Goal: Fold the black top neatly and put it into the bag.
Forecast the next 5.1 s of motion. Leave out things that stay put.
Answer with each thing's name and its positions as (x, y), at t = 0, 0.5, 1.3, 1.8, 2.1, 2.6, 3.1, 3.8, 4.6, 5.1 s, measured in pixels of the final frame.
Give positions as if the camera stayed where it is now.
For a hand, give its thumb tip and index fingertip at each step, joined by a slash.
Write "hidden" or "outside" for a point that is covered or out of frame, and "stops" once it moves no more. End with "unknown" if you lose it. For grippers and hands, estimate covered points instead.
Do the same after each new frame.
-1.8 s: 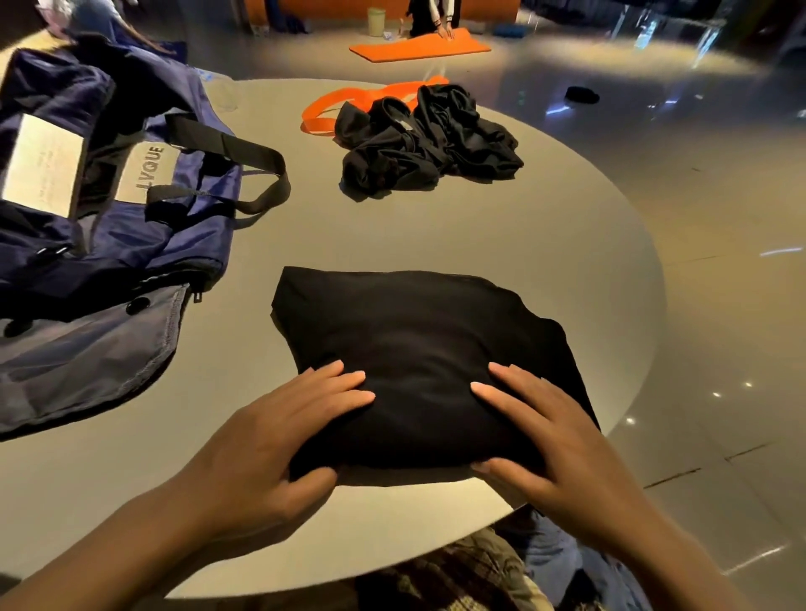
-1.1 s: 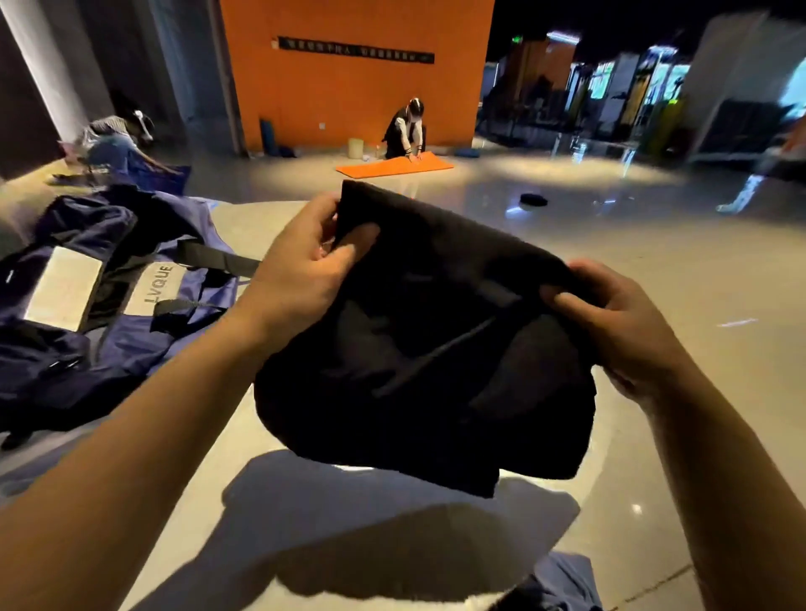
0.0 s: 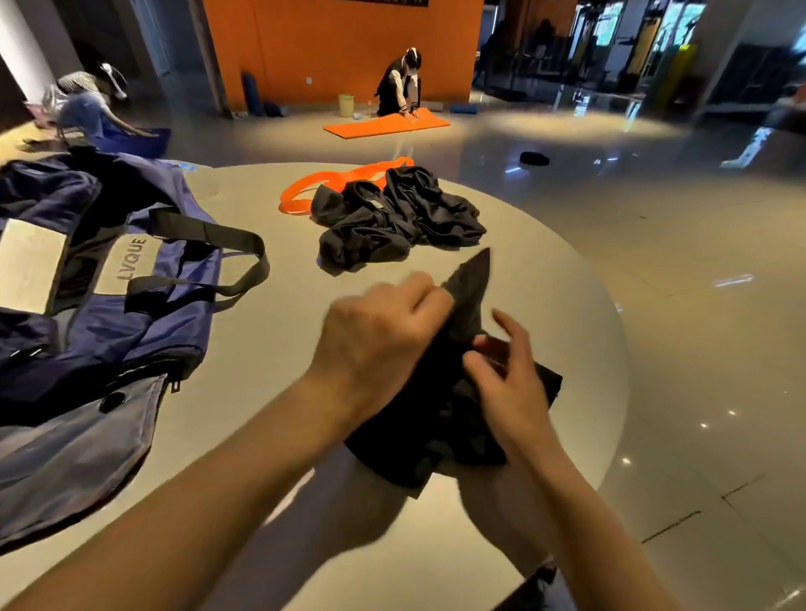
black shorts with elastic waistband: (441, 391) (449, 401) (520, 378) (535, 357) (565, 350) stops
navy duffel bag: (88, 296) (88, 296) (88, 296) (88, 296) (88, 296) (88, 296) (88, 296) (190, 439) (288, 440) (282, 422)
left hand: (425, 296)/(421, 304) (490, 467)/(479, 461) (554, 386)/(542, 328) (530, 374)/(529, 318) (465, 373)/(460, 333) (201, 420)/(200, 384) (146, 412)/(130, 395) (259, 468)/(257, 417) (267, 350)/(254, 294) (221, 330)/(244, 254)
right hand: (461, 344)/(481, 302) (483, 337)/(476, 305) (583, 351)/(598, 322) (601, 322)/(614, 296) (494, 323)/(494, 291) (215, 412)/(212, 376) (162, 384)/(159, 349) (373, 487)/(356, 458) (360, 339)/(379, 284) (361, 327)/(354, 247)

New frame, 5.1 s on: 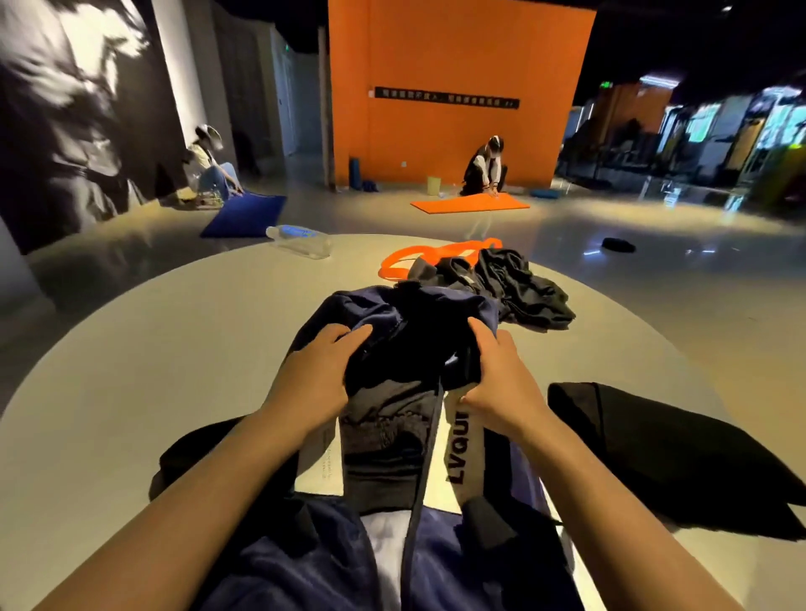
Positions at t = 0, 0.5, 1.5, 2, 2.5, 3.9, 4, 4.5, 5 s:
black shorts with elastic waistband: (674, 456) (674, 456) (674, 456) (674, 456) (665, 460) (774, 495) (700, 444) (413, 450) (353, 429)
navy duffel bag: (384, 472) (369, 488) (356, 452) (373, 462) (437, 460) (437, 460) (437, 460) (319, 477) (332, 436)
left hand: (339, 377)/(368, 315) (262, 318)/(341, 255) (300, 364)/(310, 336) (355, 328)/(357, 310) (616, 413)/(631, 382) (798, 526)/(758, 403) (675, 424)/(660, 356) (284, 389)/(311, 332) (262, 327)/(287, 249)
right hand: (460, 395)/(462, 320) (531, 322)/(472, 253) (443, 394)/(427, 361) (463, 378)/(449, 329) (641, 447)/(649, 422) (790, 486)/outside (727, 442)/(756, 355) (394, 400)/(387, 339) (299, 382)/(295, 334)

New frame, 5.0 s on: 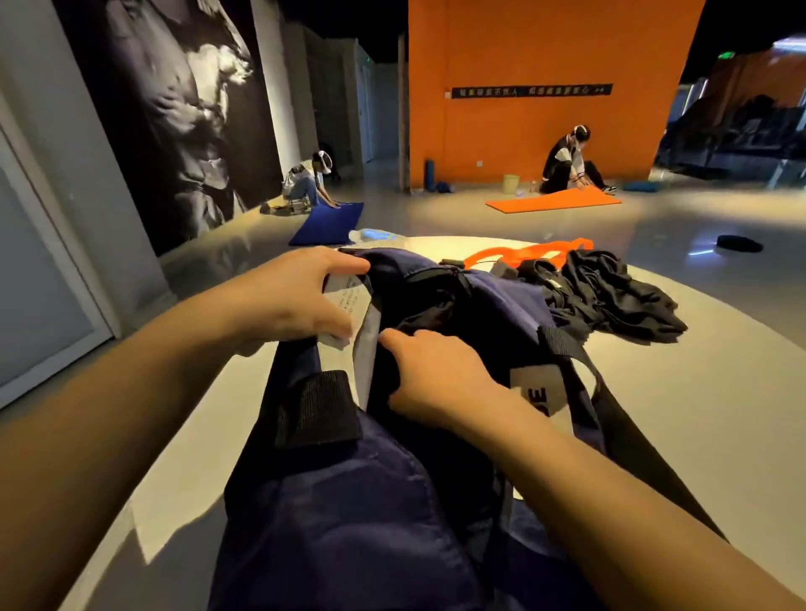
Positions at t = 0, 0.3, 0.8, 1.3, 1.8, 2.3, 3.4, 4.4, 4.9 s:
black shorts with elastic waistband: (435, 435) (386, 445) (375, 442) (368, 453) (393, 434) (401, 426) (465, 457) (476, 465) (469, 475)
navy duffel bag: (416, 441) (381, 458) (374, 451) (375, 465) (387, 458) (393, 463) (424, 449) (441, 449) (436, 446)
left hand: (352, 329)/(376, 254) (277, 378)/(301, 291) (293, 358)/(328, 280) (270, 384)/(302, 295) (326, 354)/(335, 287) (349, 347)/(357, 277) (481, 397)/(484, 335) (504, 444)/(516, 354) (505, 452)/(510, 387)
right hand: (383, 383)/(380, 336) (334, 465)/(349, 369) (335, 473)/(330, 370) (341, 514)/(286, 478) (411, 426)/(411, 361) (357, 470)/(331, 423) (508, 386)/(500, 318) (499, 373)/(508, 333) (520, 340)/(510, 339)

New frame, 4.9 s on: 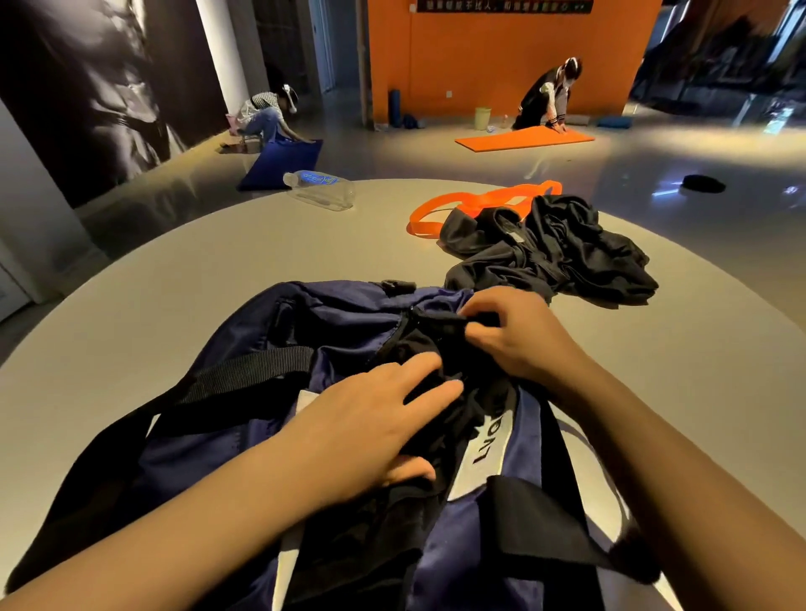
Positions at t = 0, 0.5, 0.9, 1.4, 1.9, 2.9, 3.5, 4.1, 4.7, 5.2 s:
black shorts with elastic waistband: (397, 498) (401, 489) (406, 482) (419, 509) (418, 524) (405, 514) (348, 495) (377, 493) (368, 514) (335, 514)
navy duffel bag: (359, 460) (365, 468) (363, 464) (369, 472) (376, 474) (390, 474) (355, 478) (352, 467) (346, 463) (343, 467)
left hand: (440, 474)/(450, 386) (437, 397)/(456, 312) (382, 406)/(388, 415) (438, 450)/(481, 358) (487, 445)/(486, 358) (484, 451)/(492, 397) (308, 351)/(335, 282) (253, 340)/(279, 303) (199, 314)/(200, 333) (197, 333)/(217, 315)
right hand: (467, 320)/(456, 318) (446, 361)/(457, 354) (459, 341)/(468, 346) (506, 304)/(508, 313) (505, 312)/(507, 320) (499, 364)/(510, 364) (360, 404)/(375, 370) (262, 433)/(292, 384) (254, 461)/(254, 388) (240, 462)/(268, 424)

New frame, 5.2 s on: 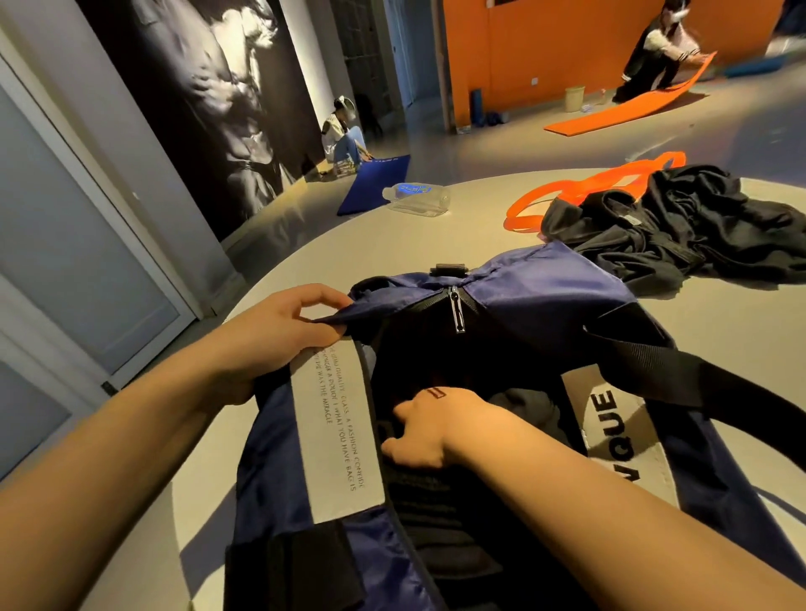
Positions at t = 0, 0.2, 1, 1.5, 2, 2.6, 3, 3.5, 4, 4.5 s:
black shorts with elastic waistband: (466, 491) (480, 499) (456, 463) (443, 411) (464, 416) hidden hidden hidden hidden hidden
navy duffel bag: (472, 447) (476, 447) (475, 470) (451, 438) (482, 428) (479, 437) (398, 389) (361, 333) (347, 321) (348, 306)
left hand: (345, 328)/(359, 313) (349, 324)/(364, 308) (400, 525)/(339, 364) (354, 400)/(362, 300) (376, 405)/(371, 334) (416, 551)/(402, 458) (332, 453)/(318, 379) (308, 337)/(307, 297) (324, 319)/(329, 308) (607, 373)/(605, 334)
right hand: (379, 440)/(396, 410) (378, 433)/(379, 389) (457, 549)/(444, 471) (431, 446)/(421, 375) (623, 389)/(634, 293) (505, 524)/(523, 440) (394, 422)/(409, 362) (355, 328)/(364, 285) (408, 347)/(417, 306) (635, 360)/(647, 344)

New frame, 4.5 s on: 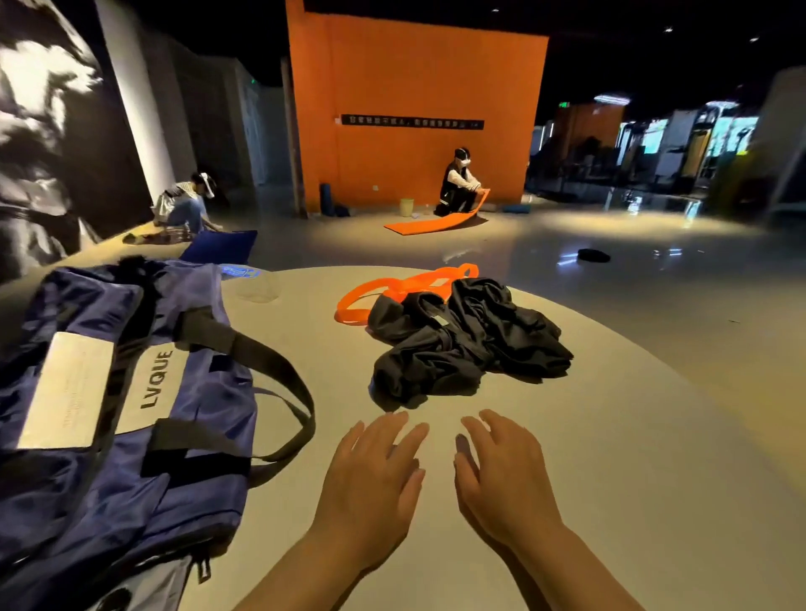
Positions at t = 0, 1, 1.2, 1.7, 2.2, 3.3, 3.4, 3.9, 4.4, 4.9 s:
black top with white label: (422, 346) (422, 439) (441, 488) (429, 469) (396, 493) outside outside outside outside outside
crumpled black garment: (510, 330) (506, 335) (506, 351) (504, 347) (499, 336) (497, 345) stops
left hand: (423, 484)/(420, 439) (452, 543)/(425, 506) (482, 579)/(447, 539) (492, 446)/(470, 403) (472, 524)/(452, 451) (468, 558)/(437, 506) outside/(474, 542) outside outside/(355, 564) (417, 569)/(432, 537)
right hand: (448, 464)/(458, 444) (516, 396)/(530, 364) (513, 403)/(523, 368) (497, 391)/(499, 357) (487, 367)/(494, 343) outside outside outside (699, 562)/(684, 542) (656, 547)/(646, 536)

